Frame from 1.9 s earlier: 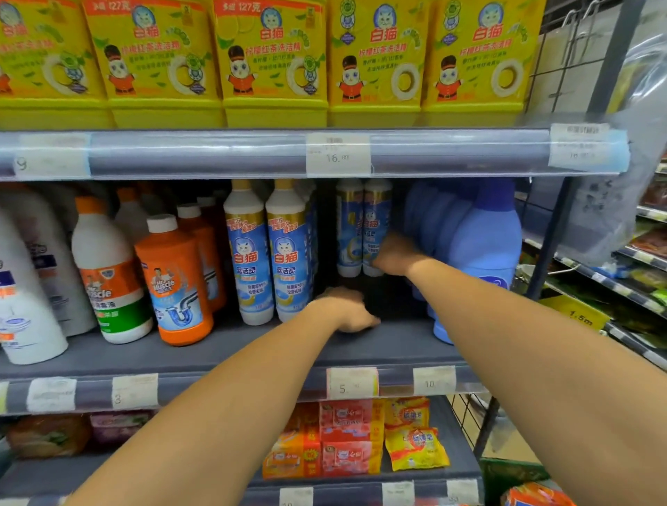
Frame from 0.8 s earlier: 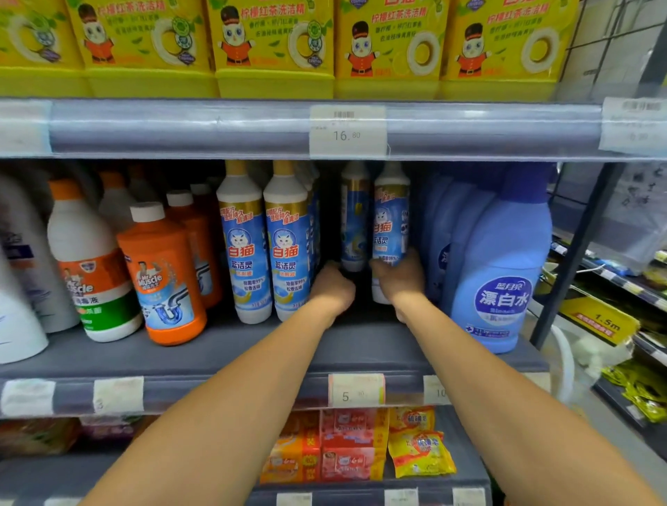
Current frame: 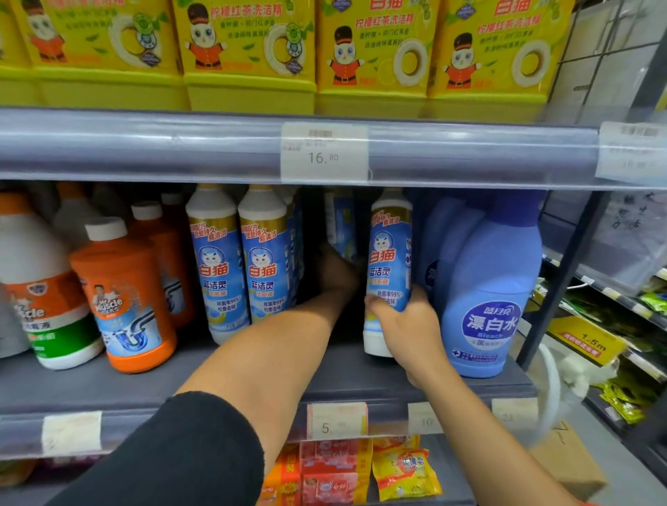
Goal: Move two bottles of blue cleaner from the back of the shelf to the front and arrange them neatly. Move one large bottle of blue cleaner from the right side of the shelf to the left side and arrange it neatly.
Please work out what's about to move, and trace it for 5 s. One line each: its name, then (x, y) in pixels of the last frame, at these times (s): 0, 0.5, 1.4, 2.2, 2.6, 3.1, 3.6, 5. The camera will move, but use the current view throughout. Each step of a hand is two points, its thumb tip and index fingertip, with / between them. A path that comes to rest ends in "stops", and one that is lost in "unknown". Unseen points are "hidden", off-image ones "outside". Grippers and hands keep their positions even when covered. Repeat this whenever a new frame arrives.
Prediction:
slim white cleaner bottle with blue label: (388, 269) (391, 301) (292, 343) (269, 289) (256, 287) (256, 282) (252, 283) (242, 286)
slim white cleaner bottle with blue label: (341, 230) (349, 262) (193, 365) (189, 295) (190, 289) (192, 284) (194, 280) (185, 285)
left hand: (356, 254)/(331, 247) (364, 282)/(343, 281) (234, 410)/(217, 365) (221, 348)/(203, 304) (215, 345)/(196, 300) (230, 356)/(195, 321) (225, 353)/(194, 319) (527, 324)/(449, 278)
right hand: (367, 295)/(387, 289) (371, 329)/(394, 328) (268, 386)/(287, 367) (241, 338)/(266, 308) (236, 339)/(260, 301) (225, 362)/(267, 312) (227, 364)/(266, 313) (522, 307)/(510, 287)

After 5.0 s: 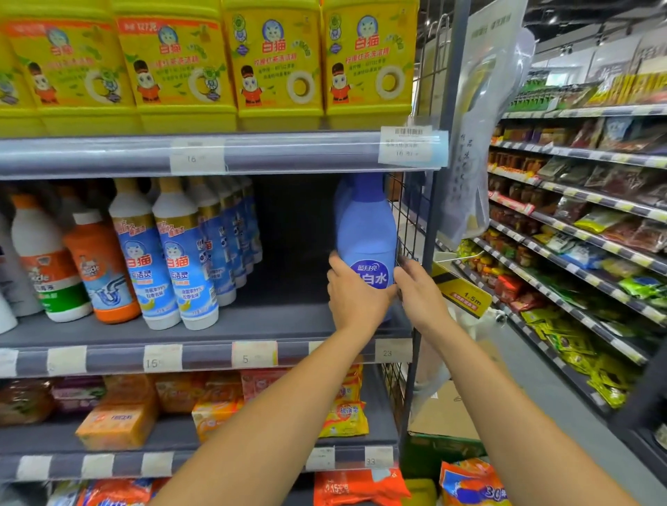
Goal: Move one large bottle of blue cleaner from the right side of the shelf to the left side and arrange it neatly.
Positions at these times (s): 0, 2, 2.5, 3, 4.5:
large blue bleach bottle: (367, 245) (271, 236) (269, 235) (277, 222) (281, 222)
left hand: (401, 281)/(342, 248) (306, 277)/(255, 260) (301, 277)/(254, 265) (307, 261)/(267, 250) (371, 264)/(354, 251)

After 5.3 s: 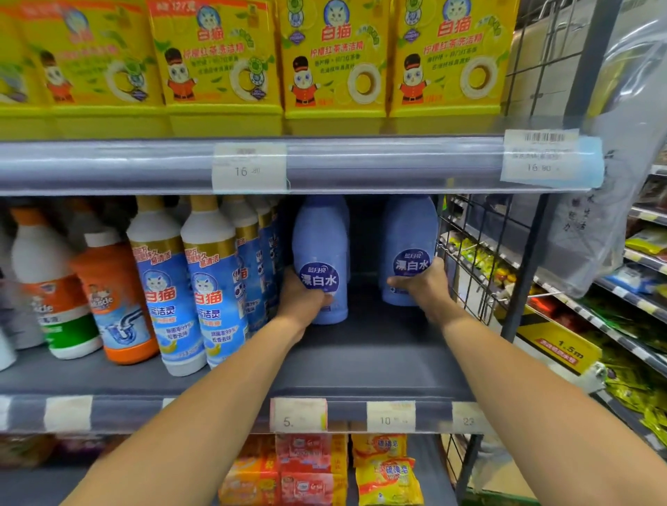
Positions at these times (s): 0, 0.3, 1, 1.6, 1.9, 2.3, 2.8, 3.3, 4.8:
large blue bleach bottle: (410, 247) (408, 246) (409, 246) (326, 268) (310, 266) (311, 266) (310, 269) (310, 269) hidden
large blue bleach bottle: hidden hidden hidden (401, 242) (401, 242) (401, 242) (402, 241) (403, 241) (299, 292)
left hand: (331, 297)/(306, 268) (352, 292)/(293, 266) (348, 304)/(307, 293) (329, 407)/(311, 357) (326, 407)/(311, 357) (325, 407)/(310, 354) (327, 408)/(310, 358) (326, 403)/(311, 356) (270, 319)/(284, 316)
right hand: (385, 282)/(413, 265) (377, 282)/(425, 264) (378, 275)/(428, 264) (291, 308)/(352, 287) (269, 309)/(334, 288) (276, 314)/(336, 288) (383, 262)/(421, 251) (378, 252)/(416, 240) (307, 295)/(338, 289)

